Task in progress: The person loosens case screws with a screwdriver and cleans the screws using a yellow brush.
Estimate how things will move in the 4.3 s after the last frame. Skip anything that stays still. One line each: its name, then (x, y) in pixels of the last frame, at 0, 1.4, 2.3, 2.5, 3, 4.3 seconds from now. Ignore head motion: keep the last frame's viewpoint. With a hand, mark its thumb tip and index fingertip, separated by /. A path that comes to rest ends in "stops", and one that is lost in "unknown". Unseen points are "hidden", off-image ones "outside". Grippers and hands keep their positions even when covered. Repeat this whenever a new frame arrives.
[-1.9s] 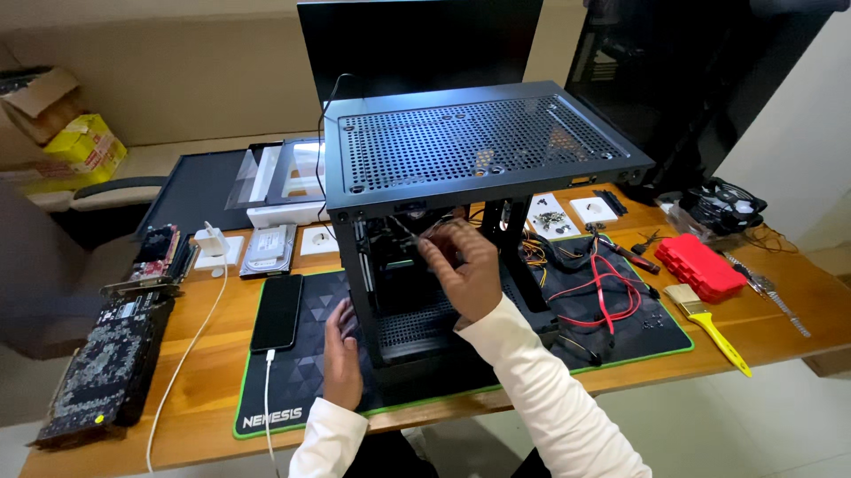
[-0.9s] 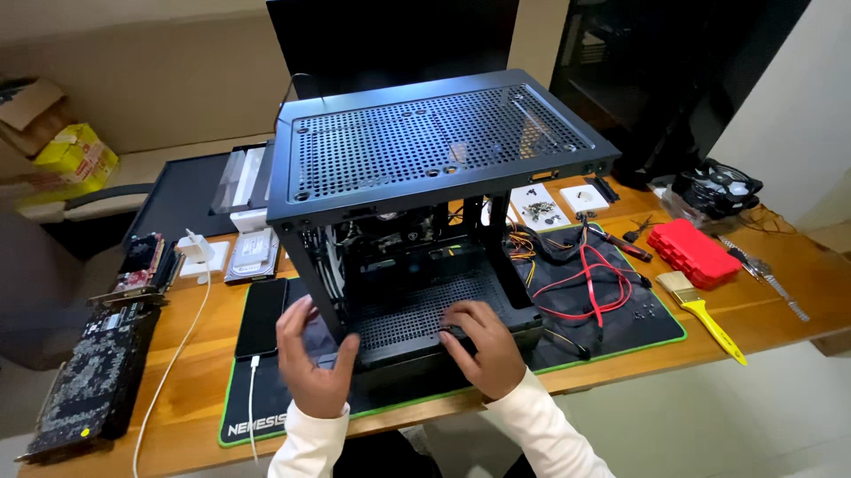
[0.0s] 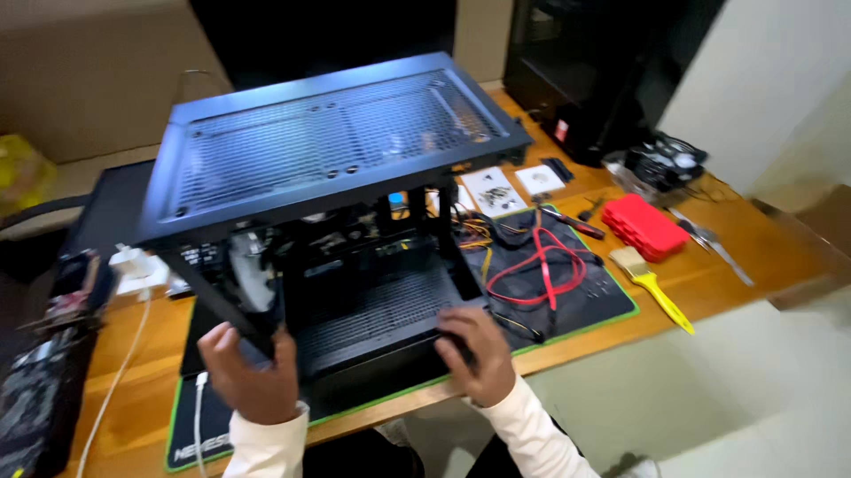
red and black screwdriver: (576, 223) (576, 226) (615, 210) (587, 247) (272, 413) hidden
left hand: (278, 327)/(243, 333) (273, 338)/(246, 342) (276, 337)/(250, 334) (278, 335)/(246, 331) (263, 445)/(233, 392) (96, 336)/(125, 304)
right hand: (439, 348)/(436, 330) (594, 243)/(592, 236) (612, 234)/(625, 237) (580, 278)/(584, 265) (295, 434)/(299, 417) (199, 329)/(216, 281)

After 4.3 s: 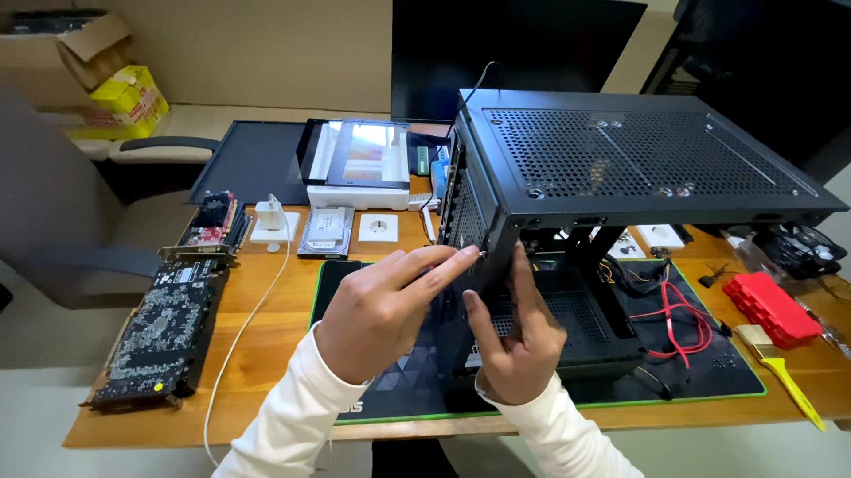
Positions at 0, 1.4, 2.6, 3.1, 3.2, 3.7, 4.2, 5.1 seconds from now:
red and black screwdriver: hidden hidden (425, 250) (393, 310) (424, 347) (448, 362) (431, 334) (427, 273)
left hand: (429, 277)/(472, 255) (429, 275)/(470, 255) (426, 255)/(413, 252) (400, 332)/(403, 321) (429, 363)/(426, 347) (451, 379)/(445, 367) (427, 350)/(425, 317) (416, 284)/(428, 259)
right hand: (474, 294)/(522, 255) (474, 296)/(520, 255) (463, 293)/(511, 253) (487, 344)/(511, 321) (447, 367)/(453, 328) (454, 376)/(460, 353) (481, 344)/(490, 317) (468, 290)/(514, 239)

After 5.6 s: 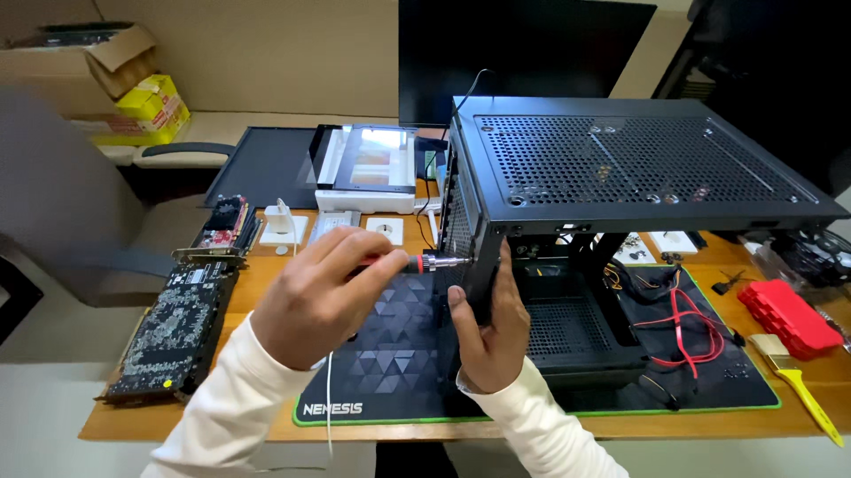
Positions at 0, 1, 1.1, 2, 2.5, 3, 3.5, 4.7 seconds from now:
red and black screwdriver: (412, 264) (415, 256) (415, 257) (418, 260) (413, 259) (407, 264) (412, 257) (381, 243)
left hand: (391, 259)/(406, 256) (401, 266)/(407, 248) (400, 265)/(404, 255) (394, 261)/(406, 242) (402, 267)/(406, 257) (395, 279)/(377, 265) (391, 265)/(390, 247) (374, 249)/(367, 239)
right hand: (460, 292)/(501, 245) (458, 290)/(502, 250) (458, 290)/(502, 249) (456, 289)/(504, 252) (456, 291)/(503, 252) (454, 292)/(502, 258) (456, 289)/(502, 253) (449, 326)/(459, 300)

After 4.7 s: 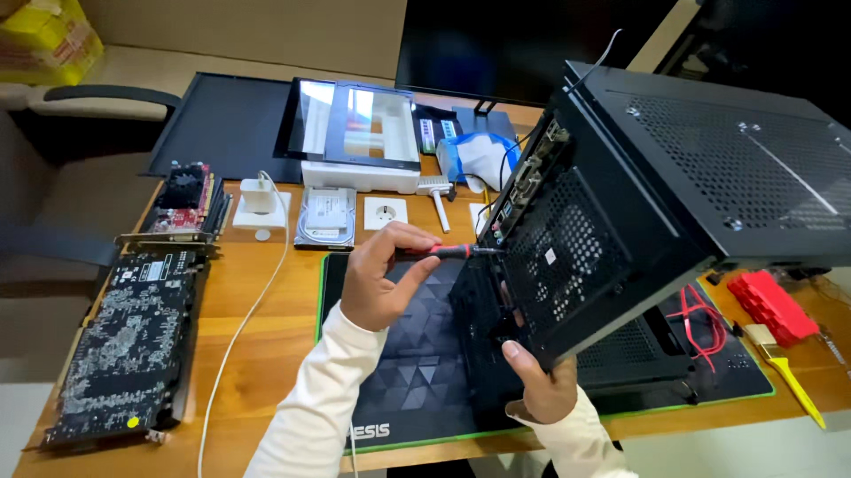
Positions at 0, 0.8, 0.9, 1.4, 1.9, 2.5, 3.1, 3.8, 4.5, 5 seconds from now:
left hand: (439, 259)/(431, 246) (440, 256)/(432, 245) (440, 257)/(432, 245) (439, 258)/(435, 243) (432, 256)/(440, 245) (426, 249)/(422, 232) (417, 241)/(422, 229) (420, 259)/(416, 252) (434, 257)/(433, 248) (423, 256)/(416, 252)
right hand: (505, 343)/(515, 312) (506, 342)/(527, 288) (506, 343)/(521, 291) (506, 346)/(514, 297) (501, 344)/(507, 302) (504, 345)/(523, 302) (496, 401)/(515, 357) (498, 345)/(507, 314) (499, 354)/(517, 308) (500, 354)/(514, 317)

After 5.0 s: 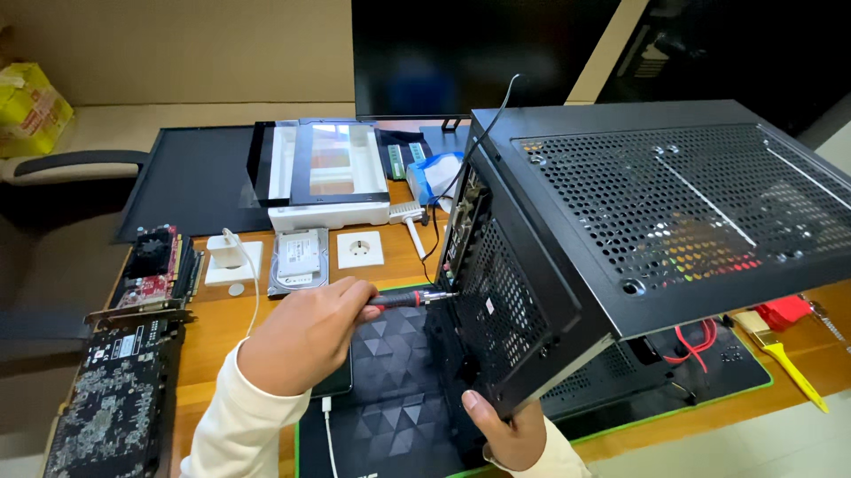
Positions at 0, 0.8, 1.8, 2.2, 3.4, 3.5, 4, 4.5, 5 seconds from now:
red and black screwdriver: (403, 299) (420, 390) (426, 396) (428, 396) (426, 402) stops
left hand: (372, 311)/(366, 306) (383, 417)/(389, 381) (389, 424)/(382, 409) (392, 424)/(389, 406) (403, 424)/(409, 403) (411, 426)/(402, 401) (435, 416)/(400, 416) (432, 431)/(395, 424) (429, 437)/(417, 406)
right hand: (469, 395)/(480, 354) (479, 407)/(495, 391) (478, 403)/(488, 402) (475, 406)/(488, 400) (468, 408)/(502, 376) (468, 410)/(500, 379) (460, 411)/(508, 377) (461, 414)/(501, 381) (463, 415)/(498, 373)

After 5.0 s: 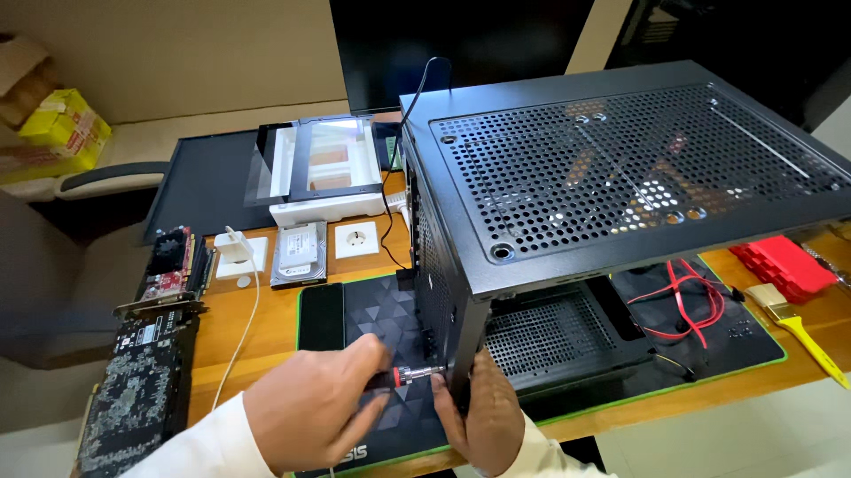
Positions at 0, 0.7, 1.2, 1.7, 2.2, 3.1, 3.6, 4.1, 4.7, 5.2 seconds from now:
left hand: (387, 405)/(378, 378) (378, 394)/(385, 365) (382, 389)/(371, 373) (386, 388)/(365, 386) (390, 378)/(377, 369) (389, 389)/(363, 393) (391, 377)/(379, 366) (390, 382)/(363, 397) (389, 388)/(381, 375) (388, 385)/(365, 388)

